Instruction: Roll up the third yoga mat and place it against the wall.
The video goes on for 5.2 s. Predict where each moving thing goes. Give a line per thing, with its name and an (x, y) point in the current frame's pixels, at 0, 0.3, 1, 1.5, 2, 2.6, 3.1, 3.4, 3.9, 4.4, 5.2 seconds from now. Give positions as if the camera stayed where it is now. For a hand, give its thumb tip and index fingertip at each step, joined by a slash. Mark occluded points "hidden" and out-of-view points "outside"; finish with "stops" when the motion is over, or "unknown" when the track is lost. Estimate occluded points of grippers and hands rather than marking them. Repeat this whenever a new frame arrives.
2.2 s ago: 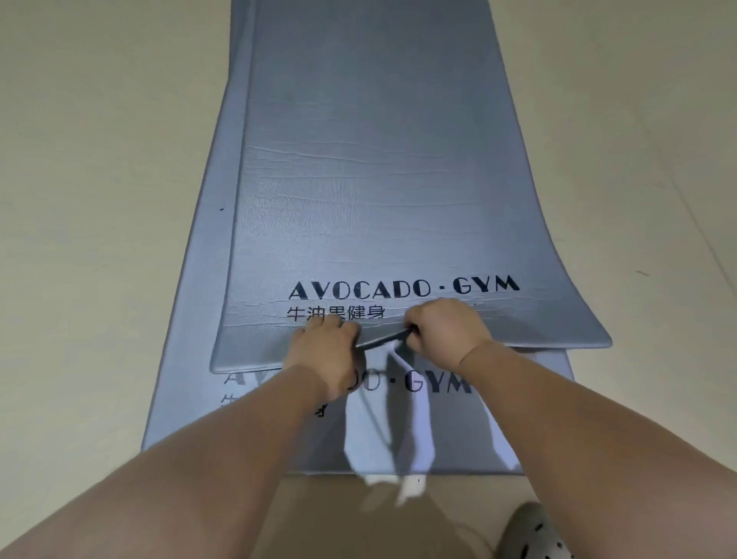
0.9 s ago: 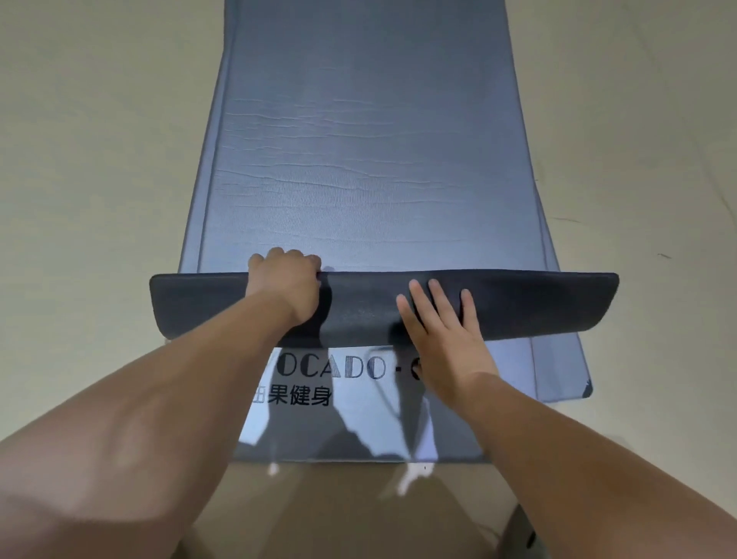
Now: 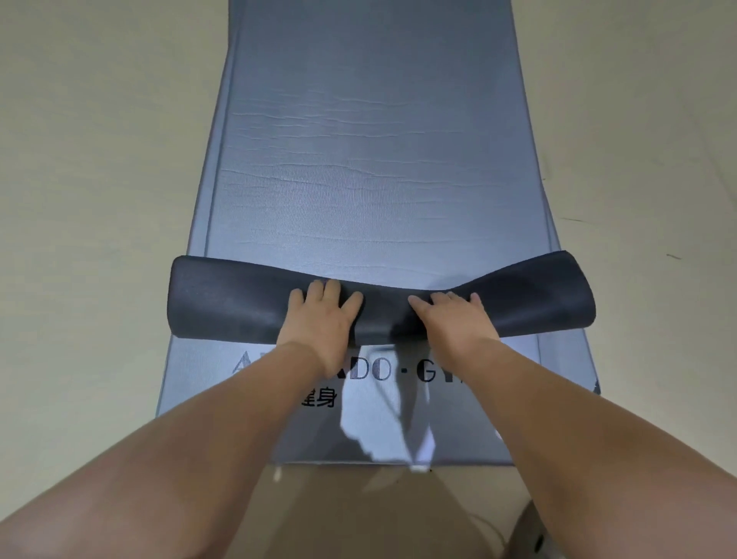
grey yoga mat with black underside: (378, 190) (377, 193) (373, 205) (374, 207) (372, 201) (372, 202) (373, 196) (376, 184) (378, 157) (377, 160) (376, 197)
left hand: (342, 348)/(354, 292) (341, 349)/(348, 320) (340, 325)/(332, 301) (367, 362)/(363, 311) (361, 294)/(368, 256) (376, 357)/(346, 291) (395, 288)/(364, 231) (390, 245)/(359, 200) (390, 280)/(358, 184) (371, 269)/(362, 209) (389, 357)/(353, 253)
right hand: (450, 348)/(417, 295) (441, 336)/(417, 331) (424, 342)/(402, 291) (420, 342)/(401, 272) (435, 318)/(402, 257) (423, 316)/(394, 298) (400, 349)/(411, 263) (395, 335)/(422, 240) (406, 273)/(410, 193) (429, 267)/(398, 209) (410, 318)/(390, 240)

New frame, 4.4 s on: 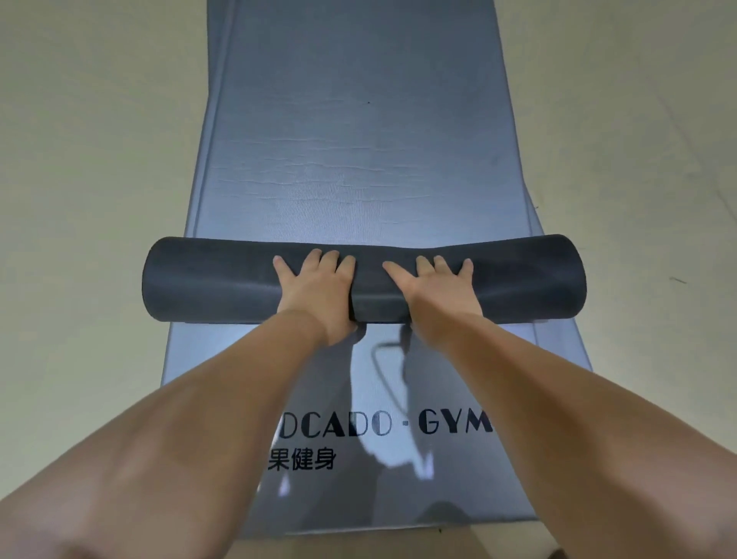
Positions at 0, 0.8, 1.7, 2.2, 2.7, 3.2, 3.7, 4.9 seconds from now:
grey yoga mat with black underside: (364, 207) (364, 252) (363, 201) (362, 195) (362, 281) (356, 295) (357, 266) (360, 201)
left hand: (364, 321)/(351, 257) (388, 424)/(343, 316) (362, 318)/(339, 227) (329, 267)/(342, 211) (320, 376)/(343, 327) (349, 398)/(347, 324) (375, 368)/(327, 275) (344, 249)/(353, 188)
right hand: (425, 314)/(389, 255) (408, 377)/(382, 291) (371, 291)/(395, 201) (414, 266)/(383, 203) (423, 370)/(379, 311) (386, 412)/(393, 314) (364, 309)/(387, 224) (415, 245)/(378, 184)

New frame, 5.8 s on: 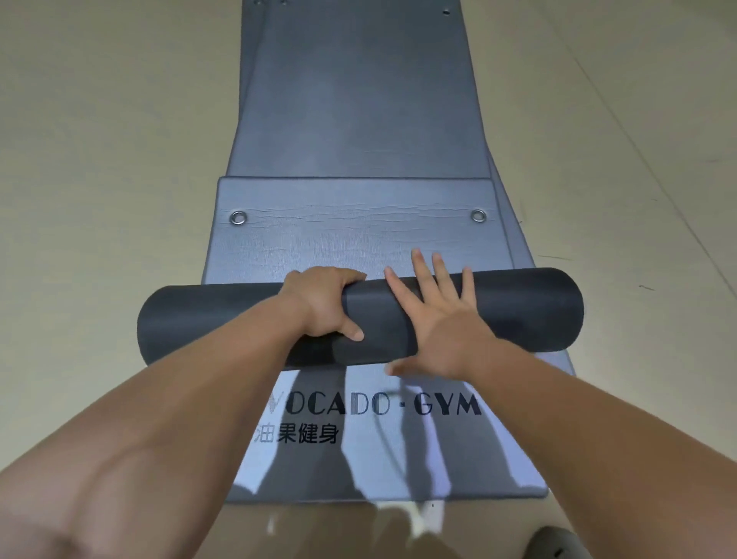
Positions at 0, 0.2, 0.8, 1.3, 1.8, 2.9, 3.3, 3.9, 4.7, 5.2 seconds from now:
grey yoga mat with black underside: (362, 300) (362, 289) (360, 243) (358, 220) (363, 255) (361, 282) (362, 263) (350, 329) outside hidden
left hand: (365, 337)/(363, 271) (362, 299)/(345, 218) (362, 287)/(349, 205) (360, 260)/(357, 183) (329, 273)/(356, 228) (378, 311)/(371, 212) (344, 285)/(306, 299) (330, 296)/(308, 311) unknown
right hand: (383, 369)/(393, 261) (379, 364)/(408, 261) (383, 283)/(392, 210) (402, 256)/(385, 178) (401, 283)/(384, 239) (386, 339)/(396, 232) (401, 301)/(388, 219) (340, 348)/(362, 311) unknown

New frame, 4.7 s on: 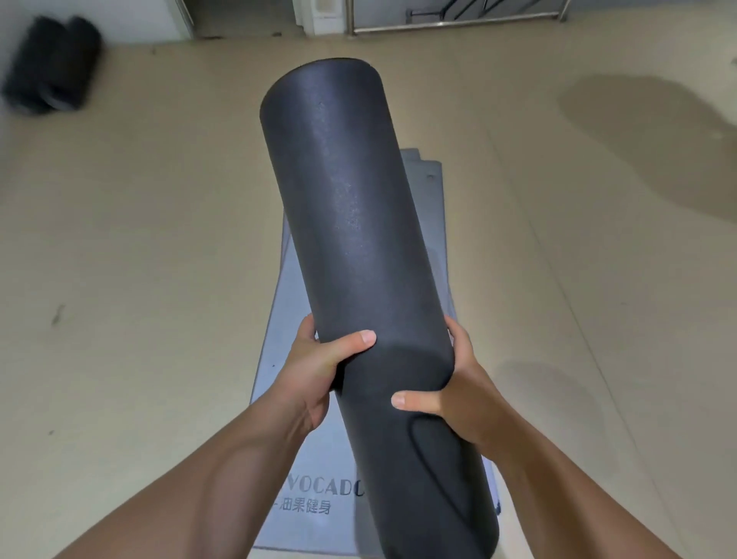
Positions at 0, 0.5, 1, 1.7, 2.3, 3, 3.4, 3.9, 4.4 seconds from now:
grey yoga mat with black underside: (380, 323) hidden hidden outside outside outside (89, 11) (108, 55) (99, 48)

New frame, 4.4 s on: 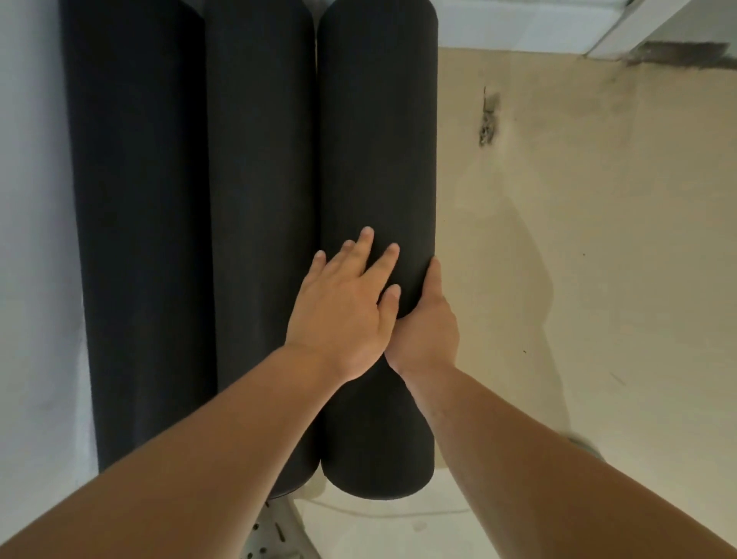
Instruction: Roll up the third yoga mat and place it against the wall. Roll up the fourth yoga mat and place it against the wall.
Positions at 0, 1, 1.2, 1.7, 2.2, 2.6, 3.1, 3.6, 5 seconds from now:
grey yoga mat with black underside: (378, 242) (383, 265) (383, 265) (383, 265) hidden hidden hidden hidden hidden

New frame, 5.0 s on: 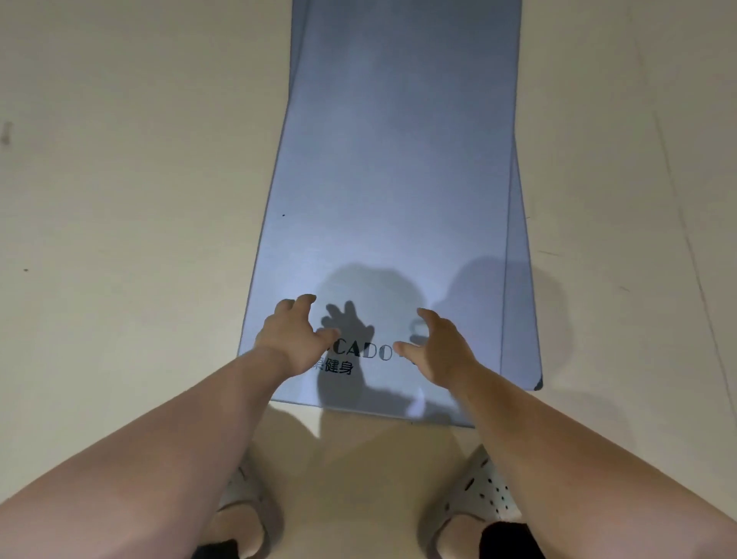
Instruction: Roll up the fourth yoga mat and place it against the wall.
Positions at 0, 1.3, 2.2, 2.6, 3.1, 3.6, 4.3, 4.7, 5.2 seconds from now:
grey yoga mat with black underside: (391, 196) (386, 253) (385, 228) (382, 231) (382, 238) (381, 224) stops
left hand: (337, 328)/(312, 295) (357, 386)/(347, 340) (341, 321)/(335, 326) (340, 325)/(343, 313) (321, 367)/(336, 335) (330, 339)/(344, 325) (356, 316)/(357, 310) (353, 343)/(355, 316) (348, 324)/(359, 297)
right hand: (391, 344)/(420, 310) (378, 417)/(374, 356) (374, 370)/(370, 332) (388, 364)/(394, 329) (402, 362)/(396, 332) (407, 347)/(390, 338) (412, 353)/(405, 318) (399, 342)/(394, 304) (404, 330)/(391, 295)

